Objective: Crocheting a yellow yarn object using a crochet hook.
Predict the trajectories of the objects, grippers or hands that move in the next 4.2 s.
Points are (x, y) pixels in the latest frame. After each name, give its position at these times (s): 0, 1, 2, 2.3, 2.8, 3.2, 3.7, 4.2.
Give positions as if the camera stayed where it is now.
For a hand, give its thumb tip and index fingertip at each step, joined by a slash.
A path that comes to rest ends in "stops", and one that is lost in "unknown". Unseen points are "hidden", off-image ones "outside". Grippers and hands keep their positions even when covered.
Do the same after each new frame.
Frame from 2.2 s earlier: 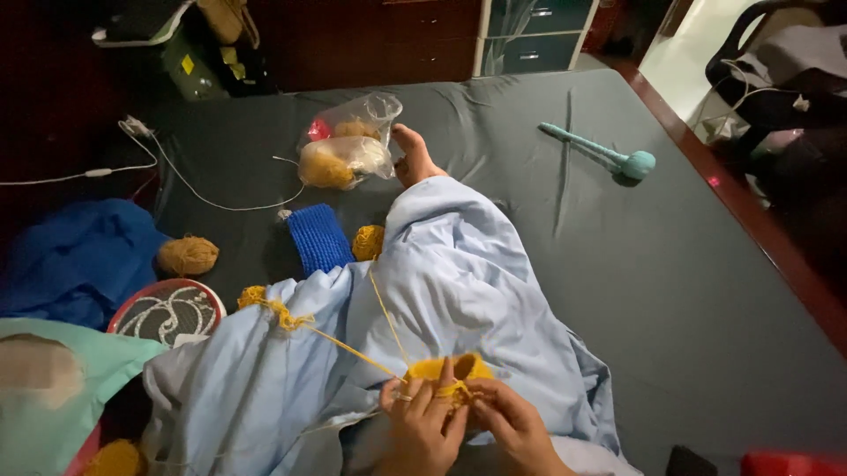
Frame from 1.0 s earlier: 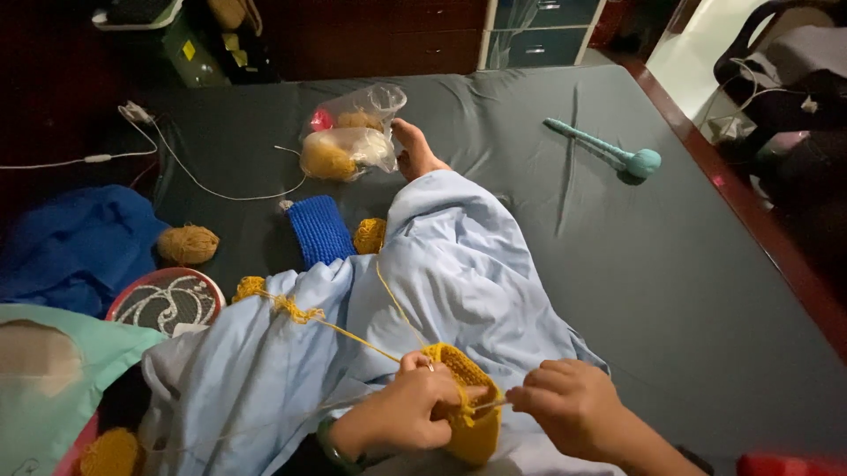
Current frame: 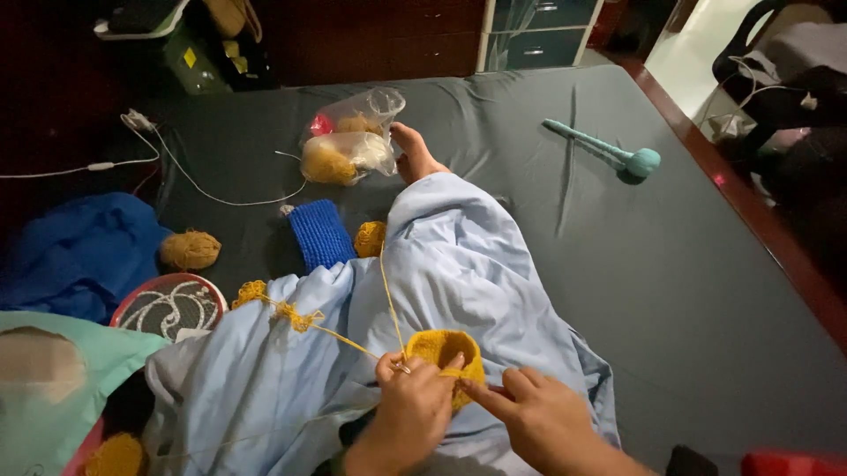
yellow crocheted pouch: (445, 366) (468, 372) (461, 405) (465, 408) (483, 423) (448, 377) (441, 371) (453, 364)
metal crochet hook: (459, 396) (456, 397) (474, 394) (481, 398) (463, 401) (458, 392) (456, 380) (453, 370)
left hand: (451, 392)/(463, 360) (444, 411)/(469, 394) (443, 420)/(438, 415) (434, 424)/(427, 415) (451, 425)/(442, 417) (456, 398)/(444, 413) (443, 399)/(465, 378) (459, 392)/(443, 357)
right hand: (511, 400)/(465, 382) (489, 415)/(469, 391) (510, 392)/(490, 393) (512, 406)/(497, 399) (492, 405)/(466, 391) (496, 396)/(472, 391) (518, 401)/(463, 389) (472, 393)/(478, 390)

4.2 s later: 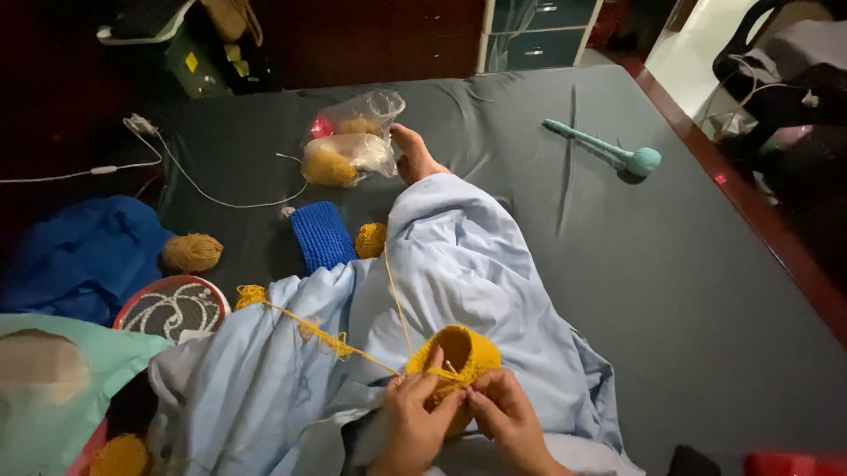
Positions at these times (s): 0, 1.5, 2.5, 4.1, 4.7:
yellow crocheted pouch: (454, 365) (460, 381) (467, 399) (558, 418) (563, 393)
metal crochet hook: (454, 372) (456, 394) (492, 417) hidden hidden
left hand: (460, 393)/(443, 358) (452, 414)/(450, 360) (450, 435)/(475, 437) (302, 414)/(308, 417) outside
right hand: (473, 394)/(479, 392) (491, 409)/(481, 403) (519, 399)/(521, 410) (638, 421)/(608, 402) (622, 393)/(615, 393)

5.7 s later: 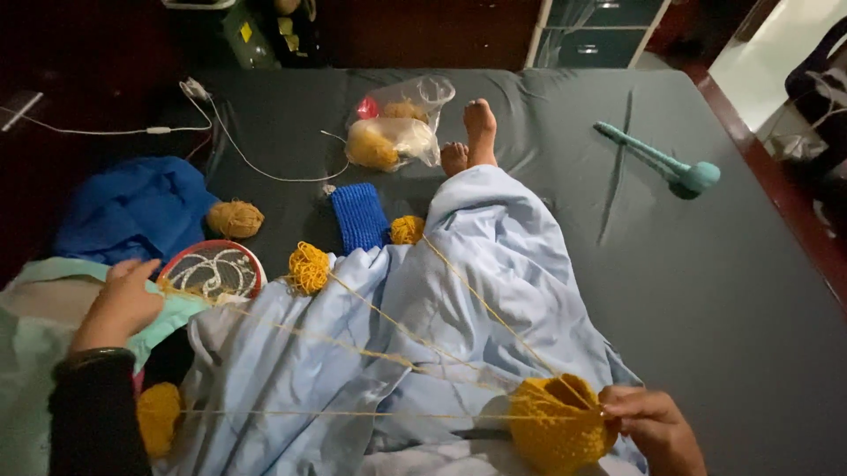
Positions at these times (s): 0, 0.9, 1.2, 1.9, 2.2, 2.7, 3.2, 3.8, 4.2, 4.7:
yellow crocheted pouch: (560, 423) (540, 429) (515, 377) (534, 407) (529, 395) (526, 427) (524, 434) (516, 426) (513, 430) (503, 417)
metal crochet hook: (593, 410) (565, 413) hidden hidden hidden (535, 396) (532, 403) (520, 403) (517, 397) (513, 390)
loose tangled yellow yarn ball: (308, 268) (308, 268) (308, 268) (274, 294) (284, 283) (312, 274) stops
left hand: (159, 297)/(170, 264) (453, 404)/(472, 367) (340, 337)/(346, 343) (161, 258)/(165, 261) outside (220, 270)/(223, 261) (478, 378)/(499, 388) (464, 425)/(474, 362) (515, 434)/(539, 378) (478, 396)/(498, 380)
right hand: (616, 420)/(601, 412) (587, 417)/(576, 416) (566, 367)/(553, 352) (586, 379)/(573, 363) (595, 407)/(587, 403) (567, 409)/(554, 406) (562, 414)/(548, 402) (549, 408)/(534, 399) (541, 411)/(525, 403) (537, 404)/(520, 391)

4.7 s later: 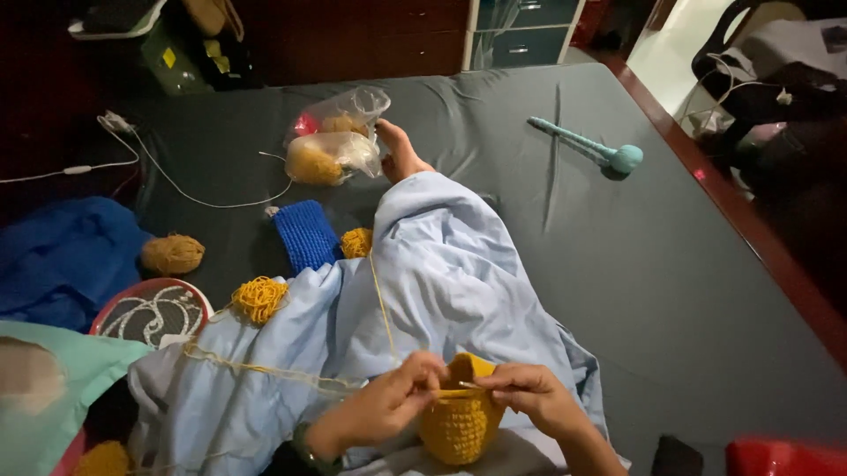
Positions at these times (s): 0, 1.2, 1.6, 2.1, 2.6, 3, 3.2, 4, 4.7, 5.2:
yellow crocheted pouch: (461, 413) (449, 395) (441, 367) (436, 366) (431, 383) (438, 372) (455, 376) (454, 393) (446, 400) (455, 428)
metal crochet hook: (470, 385) (456, 397) (450, 391) (444, 384) (438, 378) (472, 401) (462, 394) (466, 389) (476, 398) (444, 399)
left hand: (431, 397)/(450, 378) (444, 401)/(458, 384) (440, 398)/(459, 379) (445, 395)/(457, 357) (447, 394)/(437, 349) (435, 400)/(454, 367) (442, 405)/(467, 370) (442, 411)/(450, 369) (419, 417)/(440, 408) (445, 424)/(444, 415)
right hand: (494, 395)/(477, 385) (510, 392)/(470, 394) (510, 399)/(460, 386) (499, 407)/(461, 384) (465, 397)/(464, 386) (494, 409)/(488, 402) (484, 409)/(468, 385) (489, 392)/(482, 390) (506, 393)/(498, 398) (479, 401)/(453, 395)

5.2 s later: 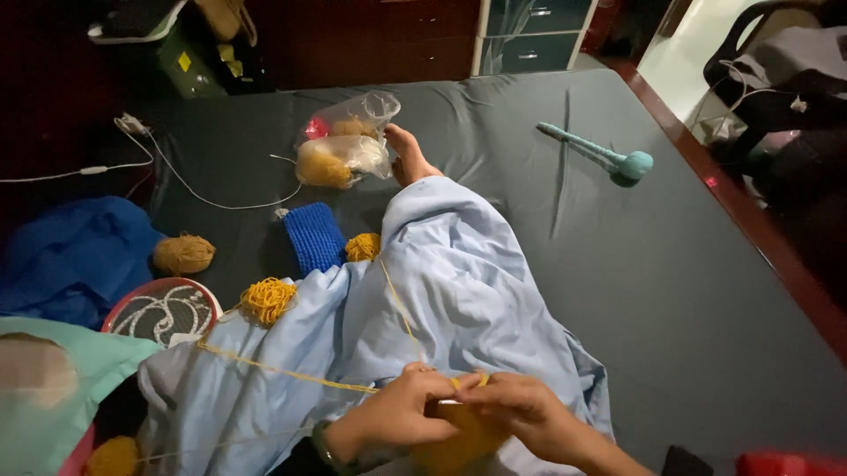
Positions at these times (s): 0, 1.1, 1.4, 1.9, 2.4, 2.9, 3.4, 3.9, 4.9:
yellow crocheted pouch: (462, 431) (433, 370) (447, 376) (440, 372) (461, 375) (468, 396) (453, 394) (447, 397) hidden
metal crochet hook: (451, 402) (445, 384) (443, 381) (479, 406) (474, 403) (470, 401) (475, 385) (483, 402) hidden
loose tangled yellow yarn ball: (267, 300) (267, 300) (267, 300) (267, 300) (267, 300) (267, 300) (267, 300) (267, 300) (351, 246)
left hand: (452, 427)/(451, 418) (457, 395)/(458, 369) (452, 399)/(442, 365) (442, 405)/(459, 379) (453, 413)/(458, 374) (457, 424)/(457, 368) (434, 410)/(470, 372) (433, 419)/(467, 389) (324, 204)/(331, 207)
right hand: (486, 405)/(460, 398) (485, 405)/(465, 393) (469, 402)/(468, 398) (489, 413)/(485, 404) (482, 414)/(469, 400) (498, 410)/(487, 403) (508, 391)/(495, 386) (503, 401)/(505, 406) unknown

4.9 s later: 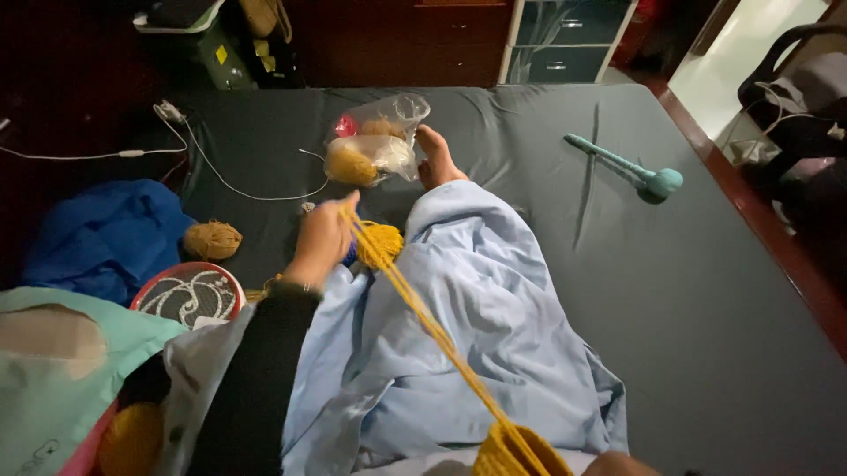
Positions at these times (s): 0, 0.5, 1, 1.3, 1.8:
yellow crocheted pouch: hidden hidden (508, 453) (500, 436) (461, 443)
metal crochet hook: hidden hidden hidden (525, 402) (481, 442)
loose tangled yellow yarn ball: (377, 245) (305, 267) (353, 262) stops
left hand: (354, 201)/(359, 205) (300, 2)/(301, 11) (264, 190)/(264, 197) (300, 301)/(284, 291) (446, 383)/(496, 380)

